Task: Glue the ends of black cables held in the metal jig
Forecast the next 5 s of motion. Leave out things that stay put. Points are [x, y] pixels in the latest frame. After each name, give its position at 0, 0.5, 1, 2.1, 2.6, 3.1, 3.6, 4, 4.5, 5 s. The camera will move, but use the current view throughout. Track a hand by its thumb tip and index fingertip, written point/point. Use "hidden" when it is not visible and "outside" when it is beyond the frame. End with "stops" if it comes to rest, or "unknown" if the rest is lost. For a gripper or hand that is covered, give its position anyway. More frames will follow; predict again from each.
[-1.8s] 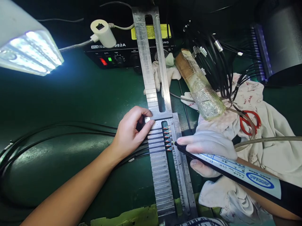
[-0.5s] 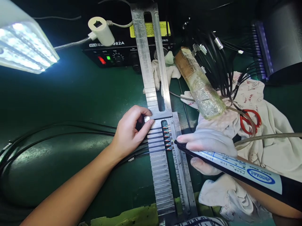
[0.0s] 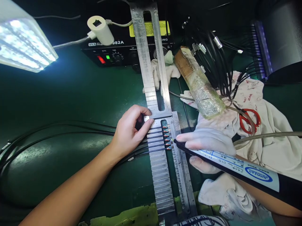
black glue syringe with blue-white label: hidden [240, 168] [240, 167] [241, 170] [242, 170] [239, 166] [244, 171] [243, 174] stops

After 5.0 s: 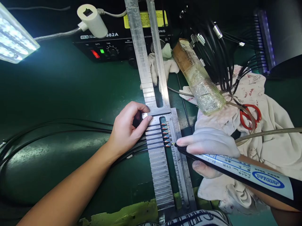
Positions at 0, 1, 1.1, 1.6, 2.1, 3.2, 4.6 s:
black glue syringe with blue-white label: [246, 173] [244, 167] [245, 166] [244, 166] [246, 167] [245, 167] [246, 170]

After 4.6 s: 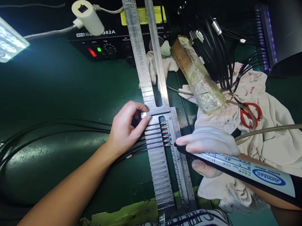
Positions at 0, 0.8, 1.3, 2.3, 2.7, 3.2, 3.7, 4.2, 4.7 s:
black glue syringe with blue-white label: [246, 170] [246, 168] [245, 167] [245, 168] [245, 168] [247, 170] [251, 170] [300, 173] [251, 189]
right hand: [192, 159]/[187, 150] [191, 156]/[184, 147] [190, 156]/[184, 146] [189, 157]/[185, 146] [190, 157]/[185, 147] [190, 158]/[187, 149] [193, 159]/[189, 148] [246, 164]/[227, 149] [191, 169]/[190, 158]

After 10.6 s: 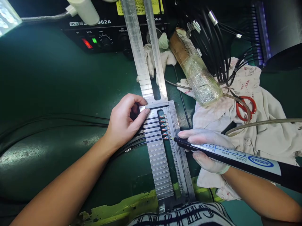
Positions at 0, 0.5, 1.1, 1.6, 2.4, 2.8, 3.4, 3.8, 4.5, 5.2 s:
black glue syringe with blue-white label: [242, 161] [242, 160] [244, 161] [243, 161] [242, 159] [243, 160] [244, 162] [251, 164] outside outside
tape-wrapped cardboard sleeve: [195, 67] [195, 67] [195, 67] [195, 67] [195, 67] [195, 67] [195, 67] [195, 67] [204, 81] [167, 194]
left hand: [147, 110]/[145, 107] [147, 110]/[145, 107] [148, 110]/[145, 107] [148, 110]/[145, 107] [148, 110]/[145, 107] [148, 110]/[145, 107] [147, 110]/[145, 107] [148, 110]/[146, 107] [205, 88]/[198, 77] outside/[168, 171]
right hand: [189, 153]/[188, 140] [189, 152]/[189, 140] [190, 155]/[188, 142] [189, 155]/[189, 141] [190, 153]/[189, 140] [189, 153]/[189, 140] [190, 154]/[188, 143] [192, 154]/[192, 144] outside/[296, 113] outside

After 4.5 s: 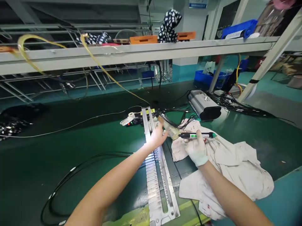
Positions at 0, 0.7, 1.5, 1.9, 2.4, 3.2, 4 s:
black glue syringe with blue-white label: [196, 136] [207, 132] [186, 146] [184, 147] [169, 129] [156, 124] hidden
tape-wrapped cardboard sleeve: [169, 129] [149, 167] [158, 176] [162, 176] [157, 170] [175, 140] [165, 122]
left hand: [168, 130]/[165, 127] [145, 178]/[148, 151] [142, 201]/[157, 167] [145, 204]/[160, 167] [156, 186]/[156, 158] [140, 184]/[145, 177] [136, 174]/[139, 175]
right hand: [197, 129]/[189, 131] [209, 126]/[199, 128] [176, 154]/[165, 149] [185, 139]/[171, 140] [168, 157]/[158, 152] [166, 135]/[166, 133] [163, 128]/[166, 123]

